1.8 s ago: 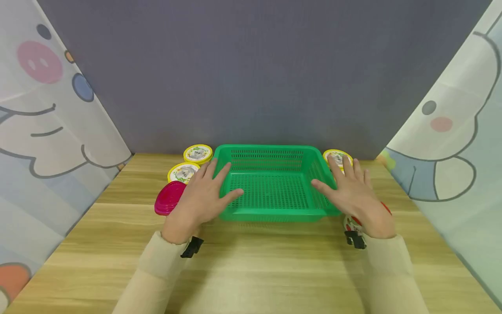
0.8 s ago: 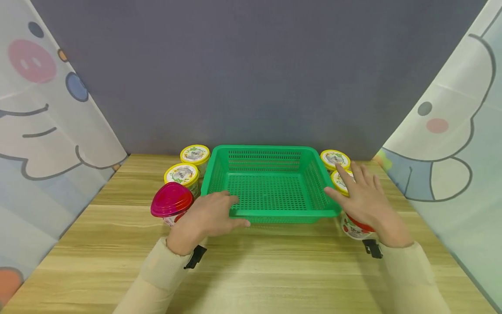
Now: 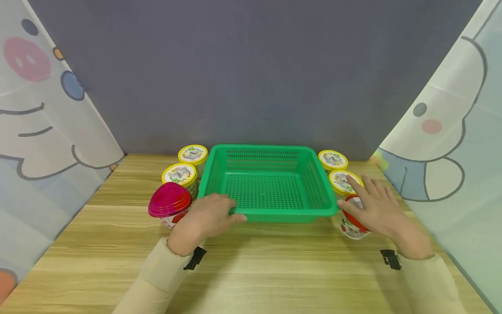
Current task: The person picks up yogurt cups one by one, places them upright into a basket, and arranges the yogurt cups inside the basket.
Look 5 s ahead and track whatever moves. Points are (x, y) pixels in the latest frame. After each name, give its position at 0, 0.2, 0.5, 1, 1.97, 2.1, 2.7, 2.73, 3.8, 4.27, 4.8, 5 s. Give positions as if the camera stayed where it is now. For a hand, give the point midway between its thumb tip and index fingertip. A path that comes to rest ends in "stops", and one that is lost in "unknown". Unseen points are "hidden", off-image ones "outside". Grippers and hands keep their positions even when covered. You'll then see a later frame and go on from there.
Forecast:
red-lidded strawberry yogurt cup: (355, 222) (355, 222) (355, 222) (355, 222) (357, 220) (356, 219) (354, 208) (354, 207) (353, 184) (345, 177) (334, 169) (328, 168)
right hand: (347, 190) (348, 194) (348, 203) (348, 212) (352, 211) (352, 209) (351, 196) (351, 196) (349, 173) (342, 165) (328, 158) (323, 156)

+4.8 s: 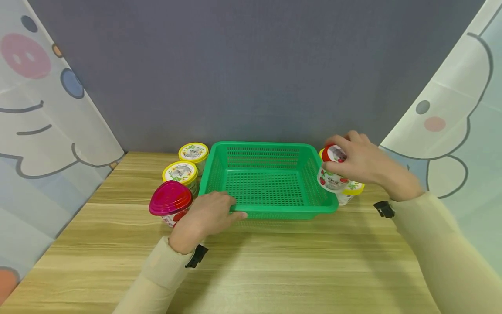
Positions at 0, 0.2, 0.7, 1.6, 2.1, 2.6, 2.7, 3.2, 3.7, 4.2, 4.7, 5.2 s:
red-lidded strawberry yogurt cup: (335, 168) (329, 167) (316, 164) (306, 160) (302, 161) (297, 162) (296, 163) (294, 169) stops
right hand: (329, 156) (324, 155) (310, 153) (297, 149) (293, 149) (287, 153) (285, 155) (284, 161) (281, 163) (280, 161) (282, 154) (291, 151)

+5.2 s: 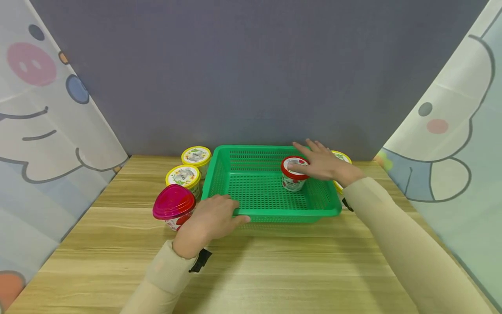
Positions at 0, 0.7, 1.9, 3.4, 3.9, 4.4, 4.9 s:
right hand: (293, 154) (312, 161) (347, 168) (336, 180) (334, 186) (333, 186) (343, 184)

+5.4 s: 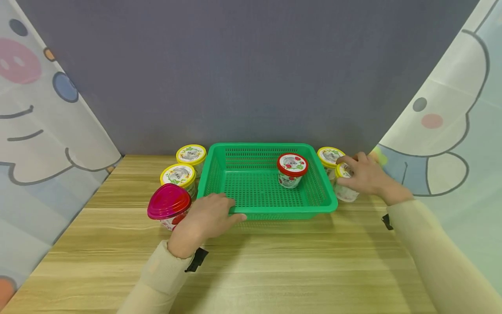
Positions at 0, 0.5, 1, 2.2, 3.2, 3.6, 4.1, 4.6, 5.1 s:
yellow-lidded yogurt cup: (347, 181) (349, 174) (345, 171) (325, 168) (306, 178) (302, 185) (299, 191) (297, 193) (296, 194)
right hand: (342, 172) (345, 163) (341, 161) (319, 159) (298, 173) (293, 179) (288, 189) (284, 194) (283, 196)

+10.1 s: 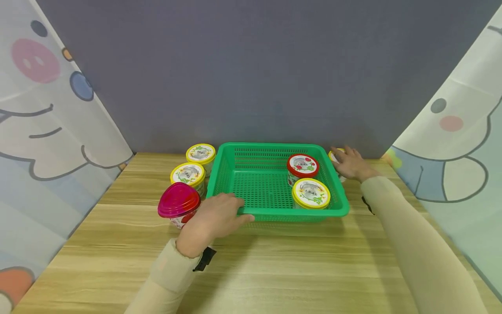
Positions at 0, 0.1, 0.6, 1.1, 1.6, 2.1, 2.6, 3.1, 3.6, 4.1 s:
yellow-lidded yogurt cup: (341, 165) (341, 165) (344, 171) (346, 174) (347, 175) (349, 175) (352, 169) (352, 162) (349, 155) (346, 149)
right hand: (334, 153) (333, 153) (333, 159) (333, 163) (334, 167) (340, 165) (346, 158) (345, 150) (342, 140) (338, 135)

